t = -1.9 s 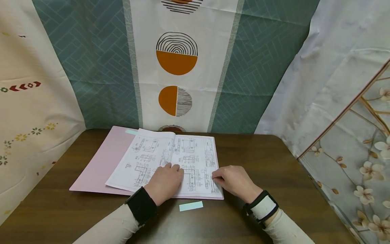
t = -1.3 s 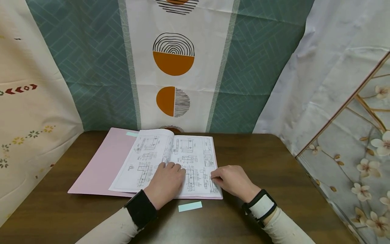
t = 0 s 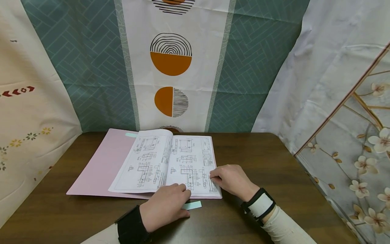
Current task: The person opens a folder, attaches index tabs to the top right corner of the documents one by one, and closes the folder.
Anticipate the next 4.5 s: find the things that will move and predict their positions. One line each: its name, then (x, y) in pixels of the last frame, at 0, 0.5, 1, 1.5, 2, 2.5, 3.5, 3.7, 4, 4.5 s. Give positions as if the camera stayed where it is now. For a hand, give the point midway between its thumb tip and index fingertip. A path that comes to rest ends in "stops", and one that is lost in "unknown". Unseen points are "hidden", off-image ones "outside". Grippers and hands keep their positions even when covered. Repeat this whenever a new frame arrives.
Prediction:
pad of light blue index tabs: (191, 205) (192, 205) (193, 205) (194, 207) (195, 204) (196, 182) (194, 172) (193, 174) (194, 178) (195, 178)
left hand: (186, 210) (186, 209) (185, 209) (185, 209) (187, 208) (189, 187) (187, 177) (188, 177) (189, 178) (191, 180)
right hand: (210, 181) (209, 180) (209, 181) (209, 181) (210, 181) (209, 181) (198, 173) stops

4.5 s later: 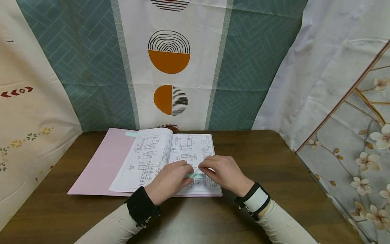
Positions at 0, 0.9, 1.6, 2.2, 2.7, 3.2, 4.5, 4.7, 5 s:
pad of light blue index tabs: (195, 176) (195, 178) (191, 174) (191, 175) (189, 175) (190, 179) (195, 207) (196, 211) (196, 211)
single light blue index tab: (196, 170) hidden (194, 173) (195, 169) (196, 166) (199, 161) stops
left hand: (191, 179) (192, 181) (191, 177) (190, 175) (188, 174) (185, 177) (189, 212) (190, 212) (189, 200)
right hand: (198, 171) (195, 175) (196, 173) (198, 169) (200, 165) (202, 163) stops

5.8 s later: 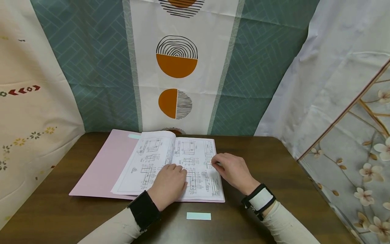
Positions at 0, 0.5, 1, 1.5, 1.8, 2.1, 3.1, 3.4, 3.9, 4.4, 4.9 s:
single light blue index tab: (215, 163) (214, 154) (213, 145) stops
left hand: (182, 180) (181, 183) (181, 184) (182, 183) (182, 183) (183, 182) (183, 182) (184, 180) (206, 157) (210, 154) (210, 151)
right hand: (211, 167) (215, 157) (214, 146) (212, 142) (212, 142) (212, 143) (213, 144) stops

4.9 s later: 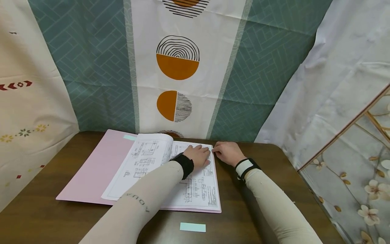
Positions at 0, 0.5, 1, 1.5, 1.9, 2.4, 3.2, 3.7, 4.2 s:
left hand: (208, 157) (207, 154) (209, 158) (207, 154) (205, 156) (192, 171) (189, 202) stops
right hand: (212, 152) (213, 152) (214, 152) (214, 152) (214, 152) (213, 157) (214, 180) (216, 194) (217, 194)

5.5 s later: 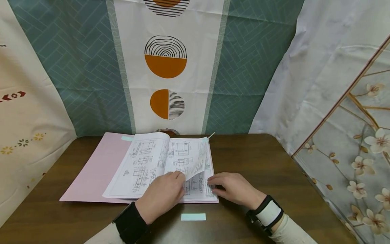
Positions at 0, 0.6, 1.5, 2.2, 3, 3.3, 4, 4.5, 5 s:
single light blue index tab: (210, 136) (188, 115) (160, 113) (139, 122) (126, 138) stops
white technical drawing page: (190, 161) (177, 155) (163, 150) (149, 152) (141, 164) (139, 164) (138, 165) (141, 165) (141, 165)
left hand: (179, 186) (162, 181) (146, 175) (158, 177) (166, 183) (164, 182) (162, 180) (165, 177) (178, 191)

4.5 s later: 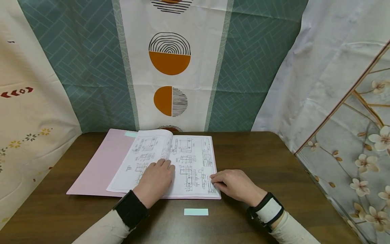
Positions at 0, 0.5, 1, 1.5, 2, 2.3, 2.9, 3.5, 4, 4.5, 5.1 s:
pad of light blue index tabs: (196, 211) (196, 211) (196, 211) (196, 211) (197, 212) (197, 212) (198, 212) (198, 211) (199, 205) (197, 175) (194, 170)
left hand: (168, 173) (182, 186) (187, 212) (187, 216) (189, 215) (189, 215) (189, 215) (191, 214) (190, 207) (189, 176) (188, 170)

